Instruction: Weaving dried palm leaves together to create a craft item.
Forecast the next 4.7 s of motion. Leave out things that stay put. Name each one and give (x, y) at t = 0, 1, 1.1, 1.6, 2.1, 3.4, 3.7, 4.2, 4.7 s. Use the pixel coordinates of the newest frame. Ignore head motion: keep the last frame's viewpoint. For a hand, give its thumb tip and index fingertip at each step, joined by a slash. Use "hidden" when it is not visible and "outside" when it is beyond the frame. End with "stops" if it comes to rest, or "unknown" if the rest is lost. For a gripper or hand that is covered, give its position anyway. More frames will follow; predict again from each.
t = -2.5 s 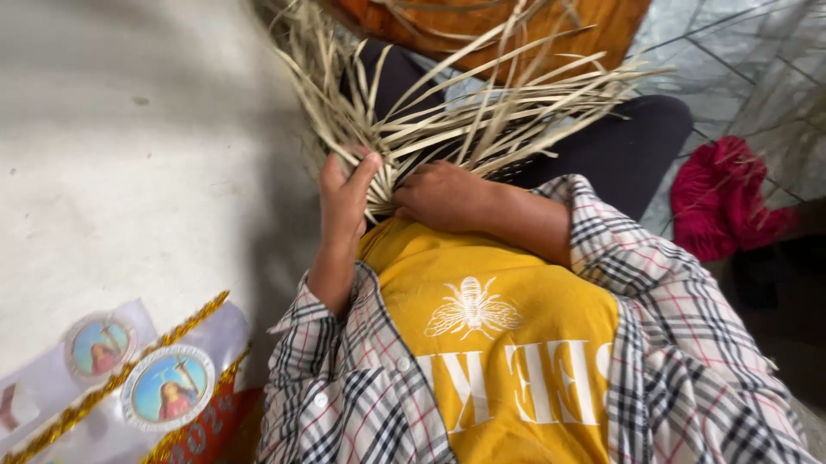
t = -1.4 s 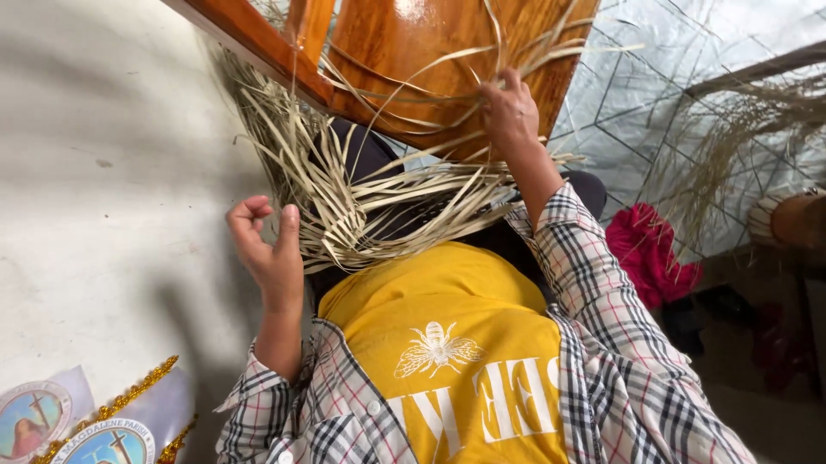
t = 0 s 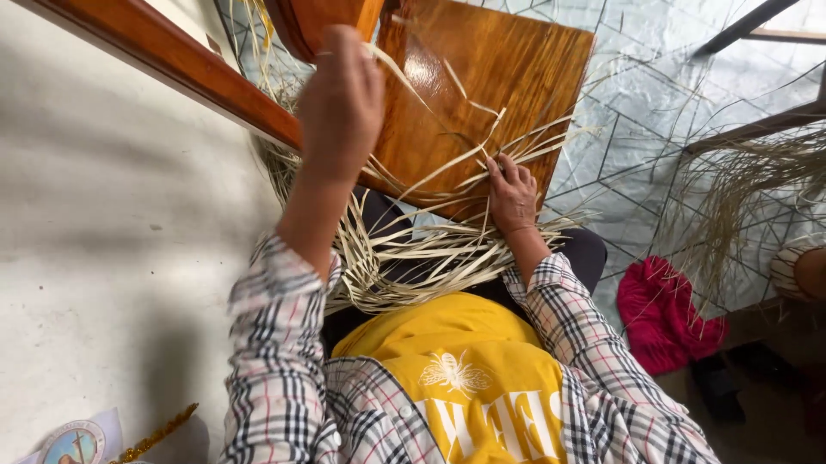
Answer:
partly woven palm leaf piece: (364, 271) (364, 271) (364, 271) (364, 271) (364, 271) (364, 271) (364, 271) (364, 271) (353, 284)
single dried palm strip: (419, 98) (337, 232) (360, 261) (383, 252) (353, 290) (405, 296) (251, 343) (321, 264) (349, 271)
bunch of loose palm strips: (503, 152) (479, 181) stops
left hand: (366, 54)/(358, 39) (330, 258)/(324, 262) (412, 323)/(382, 291) (383, 270)/(387, 222) (363, 247)/(378, 224) (400, 295)/(392, 296) (331, 296)/(330, 290) (298, 252)/(301, 249) (348, 268)/(340, 268)
right hand: (490, 175)/(485, 157) (420, 239)/(411, 234) (418, 247)/(409, 241) (390, 337)/(386, 328) (378, 362)/(397, 354) (443, 262)/(441, 272) (488, 215)/(473, 205) (384, 256)/(385, 256) (371, 292)/(367, 286)

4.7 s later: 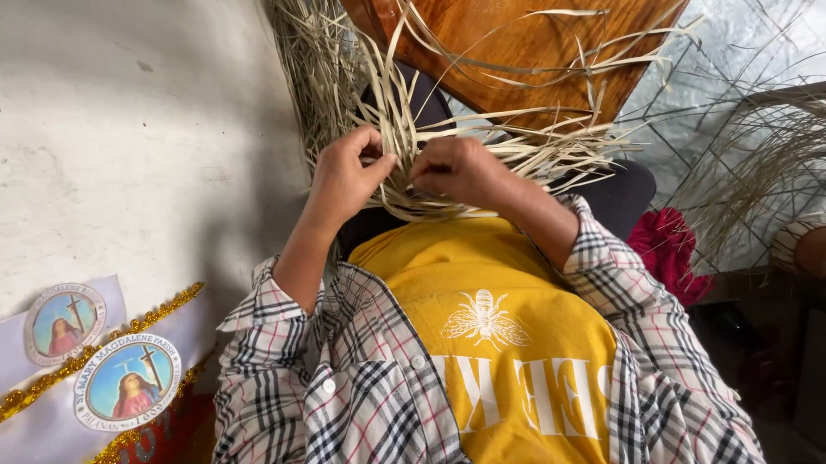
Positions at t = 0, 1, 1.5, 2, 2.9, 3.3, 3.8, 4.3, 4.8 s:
single dried palm strip: (398, 157) (384, 178) (381, 186) (392, 179) (391, 183) hidden hidden hidden hidden
left hand: (393, 156)/(383, 154) (379, 187)/(373, 181) (370, 190)/(376, 188) (389, 188)/(382, 180) (383, 191)/(383, 188) (390, 189)/(393, 182) (388, 185)/(390, 177) (390, 183)/(391, 181) (392, 178)/(391, 188)
right hand: (415, 188)/(412, 180) (407, 162)/(411, 160) (409, 165)/(417, 168) (409, 164)/(420, 169) (423, 148)/(426, 144) (388, 184)/(400, 172) (394, 212)/(399, 212) (405, 210)/(412, 213) (431, 186)/(435, 159)

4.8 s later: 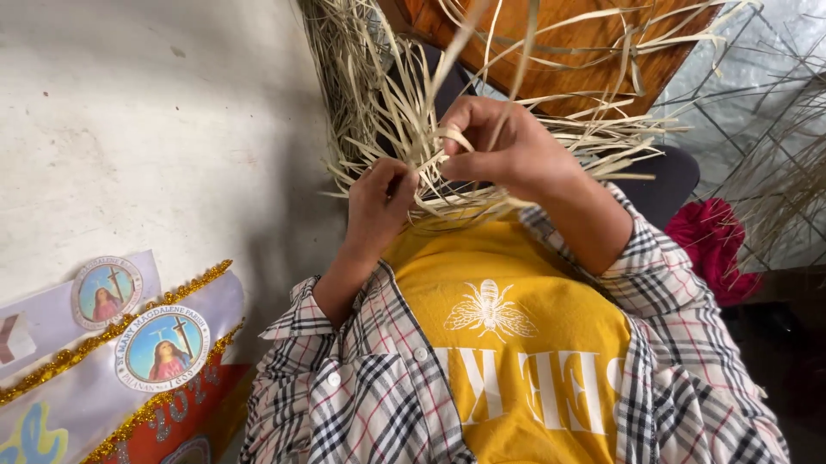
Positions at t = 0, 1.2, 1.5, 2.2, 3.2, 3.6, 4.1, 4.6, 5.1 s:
left hand: (408, 172)/(408, 182) (411, 167)/(408, 186) (407, 168)/(409, 178) (426, 176)/(419, 180) (423, 169)/(416, 175) (430, 180)/(426, 173) (427, 167)/(419, 186) (422, 156)/(422, 173) (430, 164)/(401, 193)
right hand: (445, 178)/(450, 151) (428, 199)/(430, 191) (437, 179)/(442, 168) (429, 175)/(435, 167) (424, 162)/(427, 150) (420, 166)/(423, 158) (423, 163)/(431, 161) (428, 193)/(434, 178) (430, 197)/(458, 228)

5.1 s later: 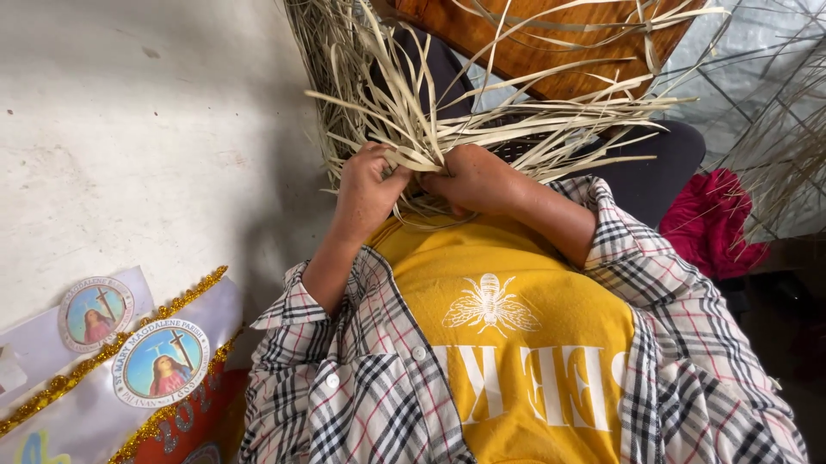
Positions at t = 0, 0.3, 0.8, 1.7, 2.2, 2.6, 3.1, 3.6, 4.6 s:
left hand: (419, 154)/(391, 186) (415, 160)/(401, 173) (419, 170)/(406, 176) (420, 157)/(420, 162) (427, 180)/(419, 167) (419, 159)/(421, 155) (423, 170)/(422, 165) (417, 170)/(422, 172) (405, 163)/(408, 153)
right hand: (422, 188)/(452, 219) (429, 199)/(437, 191) (417, 175)/(421, 174) (414, 156)/(429, 135) (408, 146)/(422, 136) (418, 160)/(431, 152) (406, 146)/(409, 140) (413, 148)/(417, 144) (417, 211)/(426, 190)

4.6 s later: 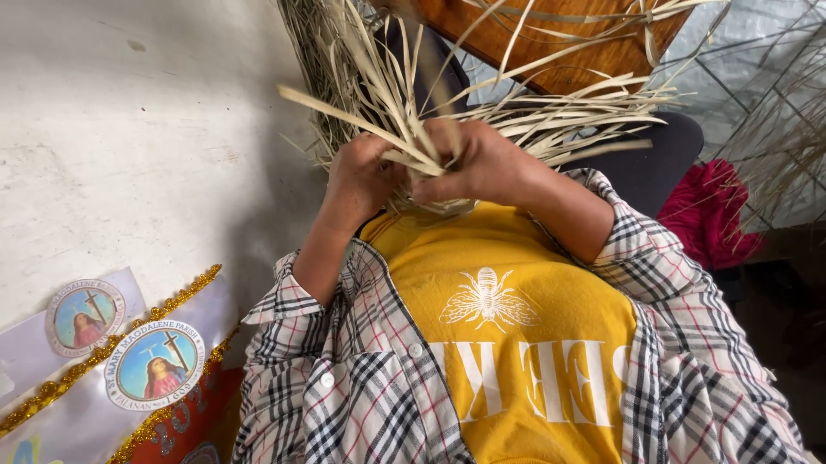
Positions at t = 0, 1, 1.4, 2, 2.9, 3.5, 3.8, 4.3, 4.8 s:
partly woven palm leaf piece: (410, 170) (415, 164) (410, 163) (407, 169) (404, 172) (392, 179) (397, 167) (405, 164) (404, 167)
left hand: (402, 159)/(405, 149) (407, 178)/(406, 166) (404, 153)/(393, 169) (399, 139)/(386, 178) (401, 141)/(387, 157) (230, 99)/(260, 110) (405, 161)/(389, 145) (409, 171)/(404, 155) (396, 175)/(403, 155)
right hand: (415, 208)/(424, 186) (429, 136)/(422, 127) (505, 149)/(638, 3) (412, 192)/(427, 200) (416, 217)/(430, 215) (423, 220)/(428, 219) (409, 204)/(429, 204) (415, 138)/(421, 142) (429, 167)/(441, 159)

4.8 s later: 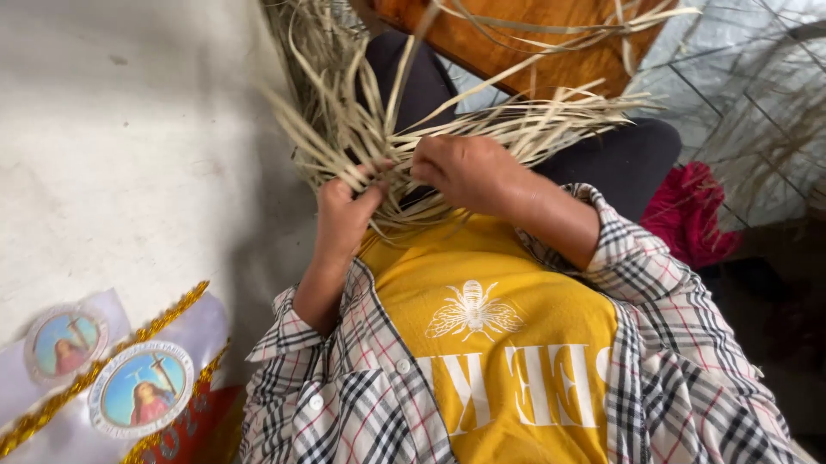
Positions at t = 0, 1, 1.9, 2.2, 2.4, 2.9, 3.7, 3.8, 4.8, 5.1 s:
partly woven palm leaf piece: (390, 174) (392, 175) (387, 184) (393, 186) (390, 176) (389, 175) (418, 161) stops
bunch of loose palm strips: (619, 26) (619, 26) (619, 26) (619, 26) (619, 26) (619, 26) (610, 47) (603, 45) outside outside
single dried palm strip: hidden hidden hidden hidden hidden hidden hidden hidden outside (367, 81)
left hand: (382, 183)/(389, 163) (404, 189)/(380, 158) (405, 198)/(393, 179) (422, 183)/(380, 216) (401, 191)/(395, 176) (395, 187)/(385, 163) (369, 120)/(365, 114) (406, 112)/(410, 101) outside (328, 143)/(336, 105)
right hand: (415, 173)/(426, 165) (392, 138)/(390, 149) (396, 169)/(405, 161) (376, 156)/(388, 152) (390, 135)/(406, 128) (448, 150)/(455, 128) (615, 74)/(625, 32) (610, 77)/(616, 36) outside (533, 24)/outside

